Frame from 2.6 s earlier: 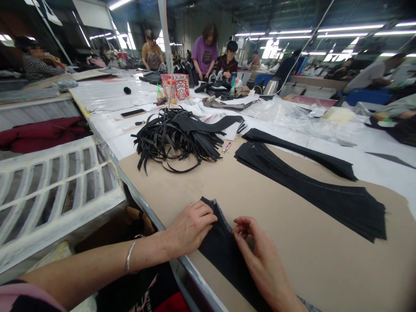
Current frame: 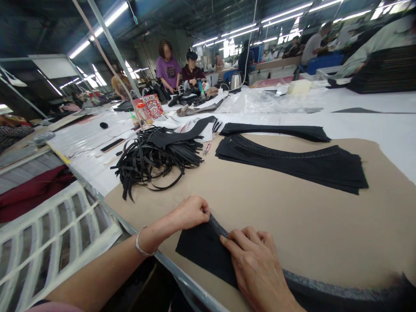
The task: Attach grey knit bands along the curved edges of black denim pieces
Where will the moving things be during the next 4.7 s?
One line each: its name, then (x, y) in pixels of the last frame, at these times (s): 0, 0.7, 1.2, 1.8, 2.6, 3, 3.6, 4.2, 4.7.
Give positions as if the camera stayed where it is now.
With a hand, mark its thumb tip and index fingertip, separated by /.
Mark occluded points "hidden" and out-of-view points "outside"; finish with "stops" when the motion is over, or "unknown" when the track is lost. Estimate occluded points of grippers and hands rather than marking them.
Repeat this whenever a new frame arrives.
black denim piece with curved edge: (283, 293) (279, 287) (279, 285) (247, 271) (230, 261) (244, 268) stops
left hand: (206, 218)/(208, 221) (204, 217)/(204, 218) (203, 216)/(204, 218) (203, 214)/(203, 211) (197, 213)/(204, 214) (203, 215)/(212, 213) (205, 212)/(208, 219) (194, 208)/(205, 218) (192, 209)/(204, 213)
right hand: (230, 250)/(219, 239) (231, 249)/(220, 240) (231, 250)/(220, 239) (222, 243)/(209, 224) (219, 235)/(205, 223) (214, 223)/(214, 215) (215, 225)/(209, 226) (217, 231)/(207, 228) (216, 230)/(206, 220)

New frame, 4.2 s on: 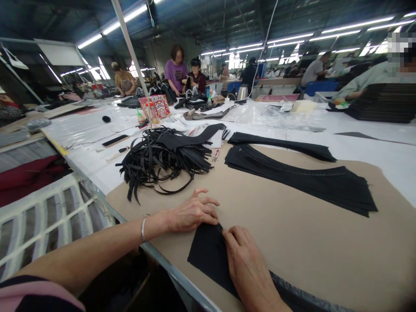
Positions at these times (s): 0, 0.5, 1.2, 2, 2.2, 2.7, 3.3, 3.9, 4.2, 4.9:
black denim piece with curved edge: (263, 290) (263, 290) (264, 289) hidden hidden outside outside outside outside outside
left hand: (208, 217)/(219, 228) (206, 217)/(218, 223) (203, 214)/(217, 218) unknown
right hand: (232, 243)/(220, 239) (231, 243)/(219, 230) (232, 244)/(219, 229) unknown

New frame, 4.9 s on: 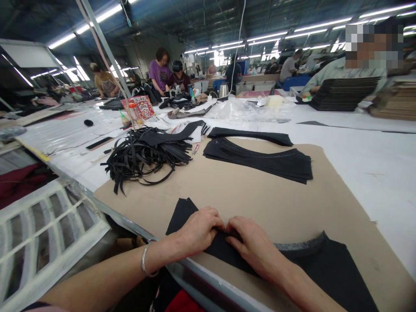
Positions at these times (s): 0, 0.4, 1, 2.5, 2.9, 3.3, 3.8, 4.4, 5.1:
black denim piece with curved edge: (260, 260) (258, 260) (257, 262) (242, 264) (248, 268) (251, 271) (258, 277) (253, 271) (250, 267)
left hand: (215, 229)/(225, 234) (217, 239)/(228, 238) (216, 245)/(233, 236) (220, 250)/(239, 244) (222, 249)/(241, 247) (230, 258)/(252, 252) (239, 264)/(262, 258) (272, 281)/(292, 278) (279, 282)/(298, 273)
right hand: (231, 237)/(228, 237) (239, 242)/(236, 246) (251, 248)/(247, 254) (252, 255)/(246, 258) (267, 263)/(263, 269) (277, 269)/(275, 277) (297, 276)/(297, 286) (297, 282)/(296, 284) (323, 283)/(319, 288)

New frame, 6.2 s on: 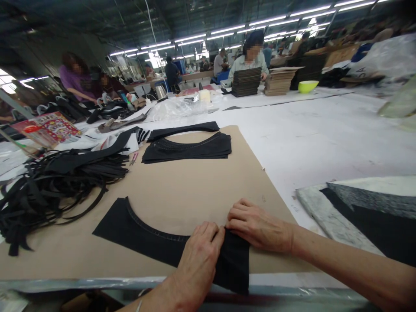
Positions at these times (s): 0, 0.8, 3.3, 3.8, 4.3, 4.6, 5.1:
black denim piece with curved edge: (176, 250) (174, 251) (163, 233) (143, 204) (193, 153) (193, 154) (181, 152)
black denim piece with curved edge: (377, 221) (377, 221) hidden hidden hidden hidden outside
left hand: (212, 243)/(227, 234) (215, 245)/(232, 228) (133, 238)/(141, 215) (128, 215)/(126, 213) (145, 153)/(145, 147) (147, 152)/(149, 139) (174, 163)/(175, 157)
right hand: (233, 230)/(231, 233) (250, 227)/(238, 226) unknown

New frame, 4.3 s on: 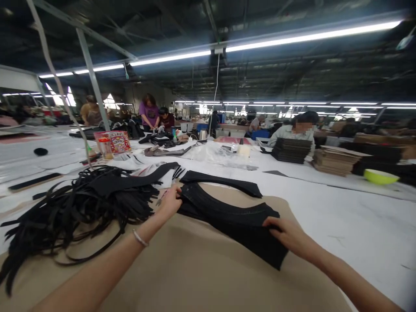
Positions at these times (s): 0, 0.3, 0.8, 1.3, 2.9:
left hand: (179, 202)/(181, 194) (182, 202)/(189, 187) (206, 229)/(208, 218) outside unknown
right hand: (272, 228)/(262, 228) (265, 215)/(259, 204) outside unknown

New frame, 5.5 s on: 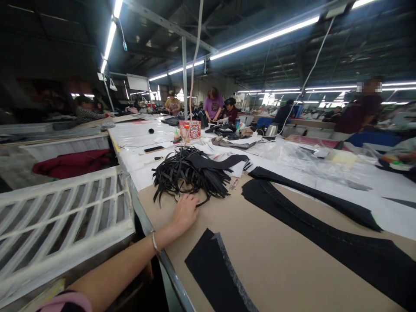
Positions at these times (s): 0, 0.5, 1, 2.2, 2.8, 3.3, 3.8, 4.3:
narrow black fabric strip: hidden (200, 188) (292, 241) outside outside outside outside outside
left hand: (198, 209)/(201, 206) (198, 185)/(200, 186) (271, 232)/(277, 239) outside outside outside outside outside

